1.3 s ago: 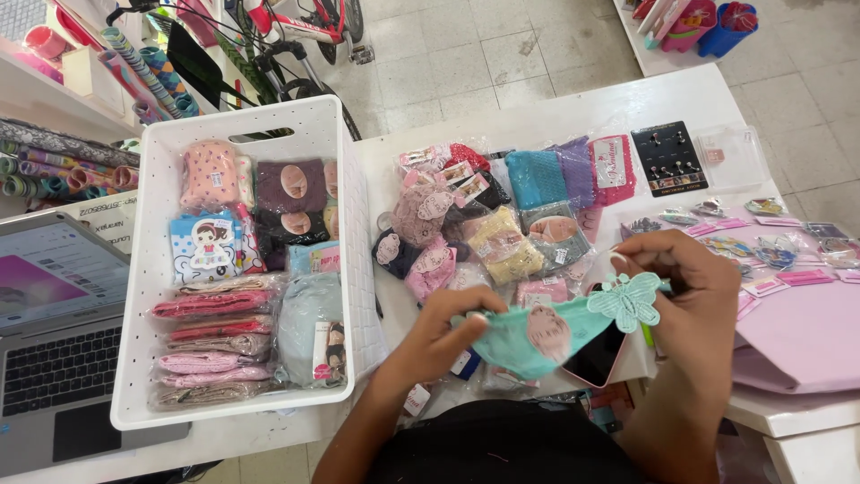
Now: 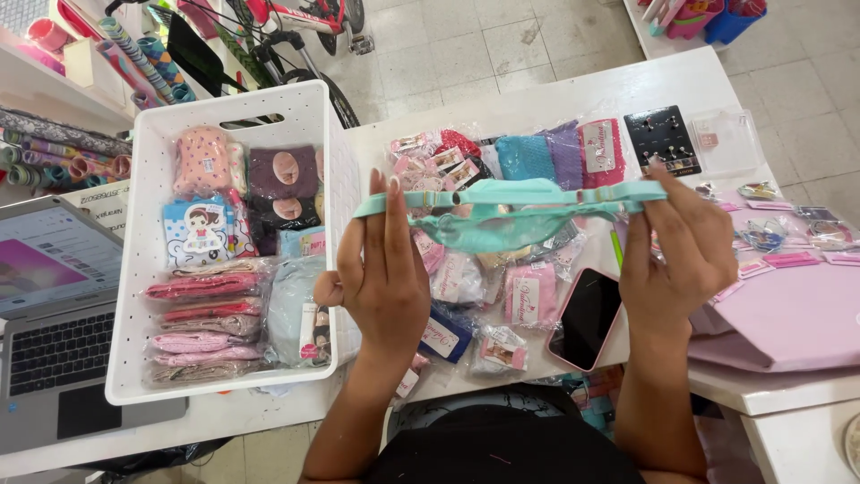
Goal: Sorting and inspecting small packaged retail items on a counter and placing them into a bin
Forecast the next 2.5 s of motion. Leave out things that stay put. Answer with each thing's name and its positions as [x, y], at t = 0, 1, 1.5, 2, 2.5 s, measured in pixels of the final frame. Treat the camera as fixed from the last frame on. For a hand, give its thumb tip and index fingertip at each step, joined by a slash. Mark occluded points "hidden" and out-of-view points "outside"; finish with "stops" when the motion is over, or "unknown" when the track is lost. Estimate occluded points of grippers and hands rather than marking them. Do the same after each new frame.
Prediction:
mint green underwear: [508, 215] [470, 289] [469, 289] [473, 327] [478, 336]
left hand: [396, 226]/[391, 189] [422, 308]/[434, 297] [467, 240]/[460, 227] [470, 284]/[477, 285] [459, 323]/[474, 318]
right hand: [644, 197]/[642, 185] [530, 314]/[535, 310] [521, 332]/[526, 331] [511, 330]/[510, 329] [510, 319]/[504, 317]

